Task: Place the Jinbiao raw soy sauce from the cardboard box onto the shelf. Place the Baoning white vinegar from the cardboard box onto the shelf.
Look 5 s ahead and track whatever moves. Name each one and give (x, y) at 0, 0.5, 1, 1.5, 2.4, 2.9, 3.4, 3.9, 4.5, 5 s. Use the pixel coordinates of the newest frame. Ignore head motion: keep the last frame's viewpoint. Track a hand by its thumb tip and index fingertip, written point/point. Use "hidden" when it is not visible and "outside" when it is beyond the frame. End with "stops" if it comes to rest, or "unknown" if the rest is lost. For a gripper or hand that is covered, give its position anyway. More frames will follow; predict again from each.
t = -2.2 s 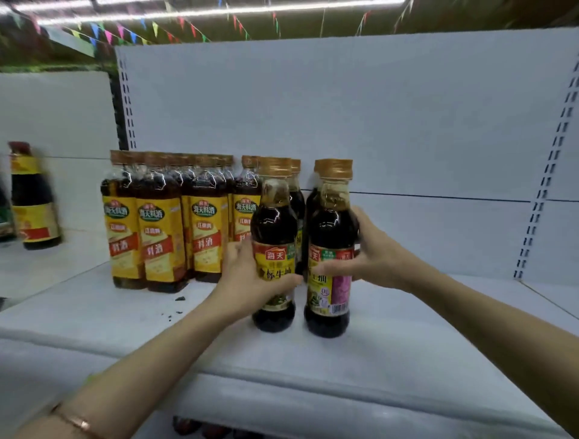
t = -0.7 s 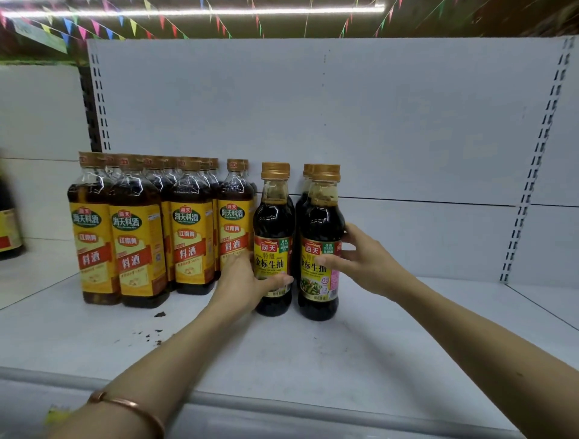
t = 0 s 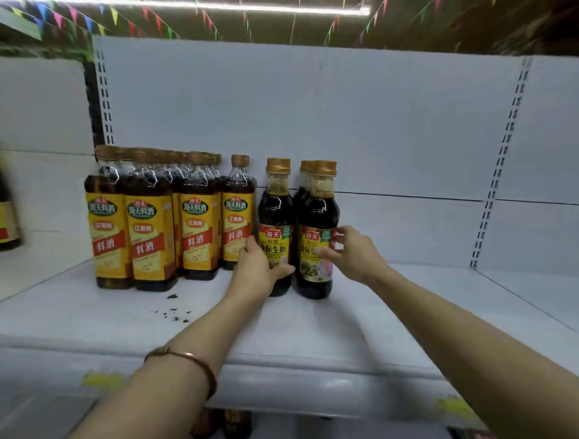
left hand: (295, 265)/(257, 241) (276, 333)/(280, 333) outside unknown
right hand: (315, 245)/(332, 232) (332, 311)/(322, 300) outside outside outside outside outside outside outside outside

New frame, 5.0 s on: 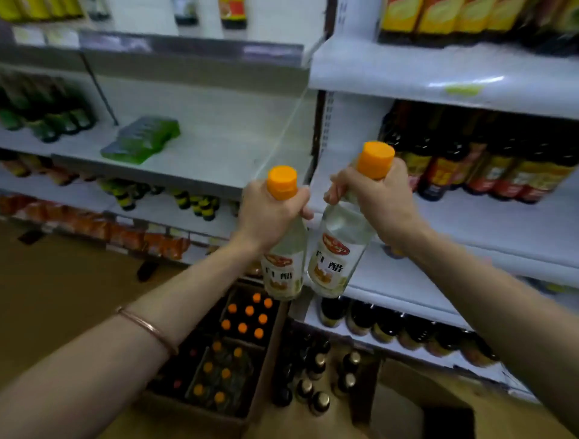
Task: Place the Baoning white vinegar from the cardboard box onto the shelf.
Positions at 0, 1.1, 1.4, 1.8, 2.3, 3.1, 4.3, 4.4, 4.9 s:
clear white vinegar bottle with orange cap: (283, 240) hidden hidden outside outside outside outside outside outside
clear white vinegar bottle with orange cap: (346, 226) hidden hidden outside outside outside outside outside outside

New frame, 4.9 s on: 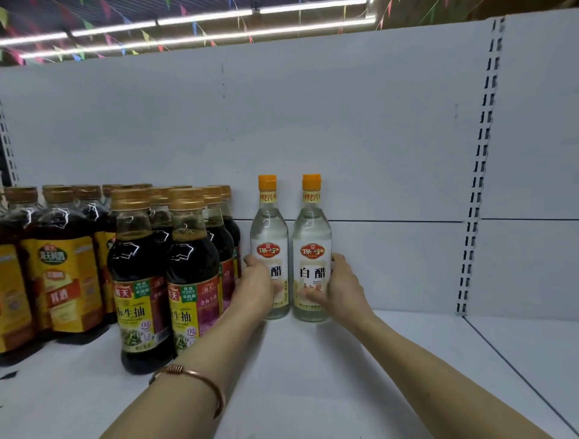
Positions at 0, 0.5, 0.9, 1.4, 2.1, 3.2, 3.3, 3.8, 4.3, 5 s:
left hand: (278, 284)/(251, 264) (279, 284)/(246, 251) (287, 318)/(272, 288) unknown

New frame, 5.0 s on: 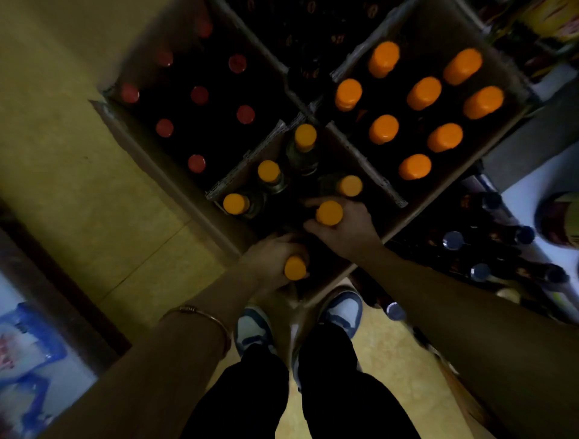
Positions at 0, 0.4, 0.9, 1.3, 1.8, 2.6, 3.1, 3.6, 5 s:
clear white vinegar bottle with orange cap: (294, 269) (324, 268) hidden hidden hidden hidden hidden hidden hidden
clear white vinegar bottle with orange cap: (324, 218) (430, 236) hidden hidden hidden hidden hidden hidden hidden
left hand: (308, 273)/(308, 260) (437, 278)/(352, 287) unknown
right hand: (302, 220)/(305, 200) (430, 201)/(435, 215) unknown

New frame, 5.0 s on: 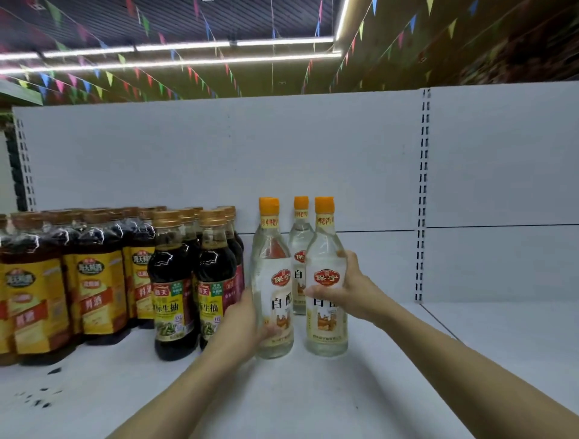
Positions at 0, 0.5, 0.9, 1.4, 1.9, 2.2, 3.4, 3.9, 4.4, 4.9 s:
clear white vinegar bottle with orange cap: (272, 282) (273, 274) (272, 269) (271, 268) (272, 267) (277, 267) hidden hidden hidden hidden
clear white vinegar bottle with orange cap: (326, 281) (325, 276) (312, 270) (309, 269) (309, 267) (311, 266) hidden hidden hidden hidden
left hand: (280, 328)/(259, 292) (293, 305)/(251, 272) (284, 298)/(256, 275) (281, 296)/(255, 272) (282, 297)/(256, 275) (281, 296)/(261, 286) unknown
right hand: (304, 289)/(329, 253) (310, 293)/(324, 255) (303, 284)/(318, 260) (298, 283)/(314, 262) (298, 283)/(311, 263) (303, 284)/(324, 263) unknown

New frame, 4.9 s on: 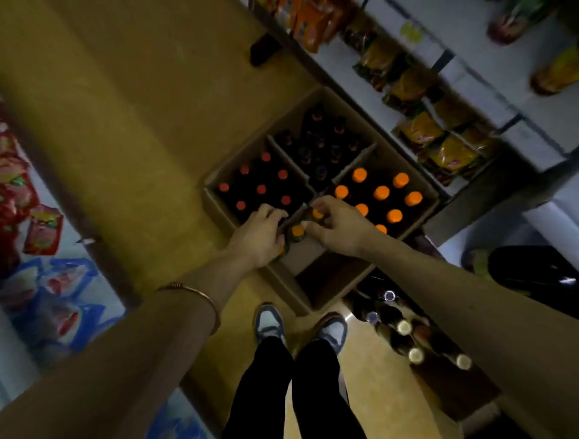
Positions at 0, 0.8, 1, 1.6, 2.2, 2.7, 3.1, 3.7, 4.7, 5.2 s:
clear white vinegar bottle with orange cap: (288, 260) (294, 265) (295, 264) (287, 246) (444, 272) hidden hidden hidden hidden hidden
clear white vinegar bottle with orange cap: (297, 236) (299, 237) (301, 238) (318, 247) outside hidden hidden hidden hidden hidden
left hand: (283, 230)/(284, 209) (295, 266)/(297, 247) (299, 267)/(296, 254) (297, 248)/(298, 241) outside/(462, 241) unknown
right hand: (301, 220)/(311, 201) (292, 242)/(295, 230) (292, 239)/(293, 223) (308, 240)/(319, 245) outside unknown

